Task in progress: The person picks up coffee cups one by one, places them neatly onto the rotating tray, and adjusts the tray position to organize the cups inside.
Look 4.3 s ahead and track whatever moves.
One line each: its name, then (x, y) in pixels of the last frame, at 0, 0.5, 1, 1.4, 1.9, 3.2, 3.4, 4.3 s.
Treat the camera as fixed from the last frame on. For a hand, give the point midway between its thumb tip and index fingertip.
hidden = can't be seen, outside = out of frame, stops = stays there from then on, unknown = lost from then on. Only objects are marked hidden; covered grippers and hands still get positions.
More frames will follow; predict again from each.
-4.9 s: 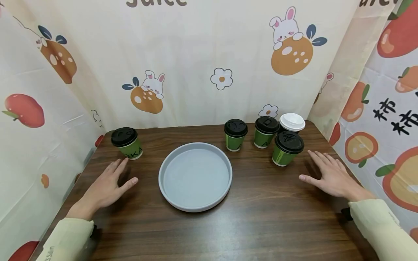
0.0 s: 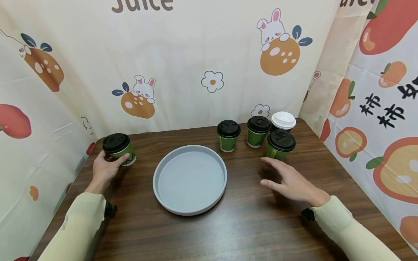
green coffee cup with black lid: (120, 149) (123, 149) (131, 149) (136, 150) (141, 151) (156, 156) (158, 158) (165, 163)
left hand: (117, 151) (121, 151) (129, 151) (135, 151) (140, 153) (155, 162) (157, 163) (165, 169)
right hand: (263, 171) (259, 170) (255, 170) (252, 169) (247, 168) (240, 167) (238, 167) (231, 164)

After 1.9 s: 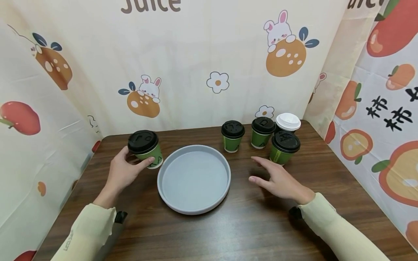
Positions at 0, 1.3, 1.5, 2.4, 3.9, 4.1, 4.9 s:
green coffee cup with black lid: (146, 149) (162, 155) (163, 156) (170, 162) (175, 167) (176, 167) (183, 173)
left hand: (145, 151) (160, 160) (162, 162) (170, 168) (175, 172) (176, 172) (183, 177)
right hand: (252, 168) (244, 168) (242, 167) (235, 164) (227, 165) stops

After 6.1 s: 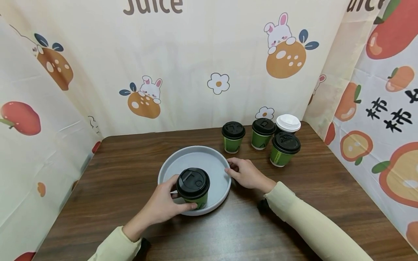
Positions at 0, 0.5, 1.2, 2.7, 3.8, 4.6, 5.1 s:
green coffee cup with black lid: (193, 188) (195, 190) (195, 190) (193, 190) (189, 191) (185, 190) (182, 190)
left hand: (194, 194) (195, 196) (195, 197) (162, 173) (154, 168) stops
right hand: (225, 167) (225, 167) (225, 167) (226, 169) (227, 173) (228, 178) (229, 181)

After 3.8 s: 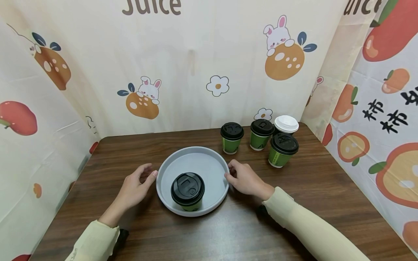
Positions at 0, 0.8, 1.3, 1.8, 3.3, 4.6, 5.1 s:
green coffee cup with black lid: (188, 191) (184, 191) (181, 190) (178, 190) (174, 188) stops
left hand: (153, 169) (153, 169) (154, 168) (155, 167) (161, 170) stops
right hand: (225, 174) (227, 179) (228, 181) (227, 184) (227, 190) (230, 181) (232, 170)

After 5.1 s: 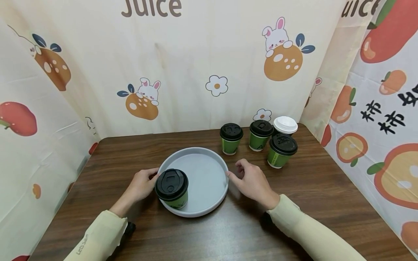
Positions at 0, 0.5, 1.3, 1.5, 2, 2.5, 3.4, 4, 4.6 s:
right hand: (231, 171) (235, 160) (239, 150) (239, 149) (239, 145) (238, 143) (235, 142) stops

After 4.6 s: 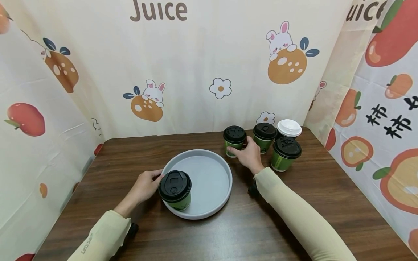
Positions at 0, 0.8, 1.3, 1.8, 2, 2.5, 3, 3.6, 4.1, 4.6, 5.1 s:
green coffee cup with black lid: (234, 141) (234, 140) (233, 140) (230, 144) (228, 145) (225, 150) (222, 154) (219, 158) (218, 163) (215, 168) (213, 173)
right hand: (235, 144) (235, 142) (233, 144) (231, 147) (229, 149) (226, 153) (223, 157) (220, 162) (219, 166) (216, 171) (214, 177)

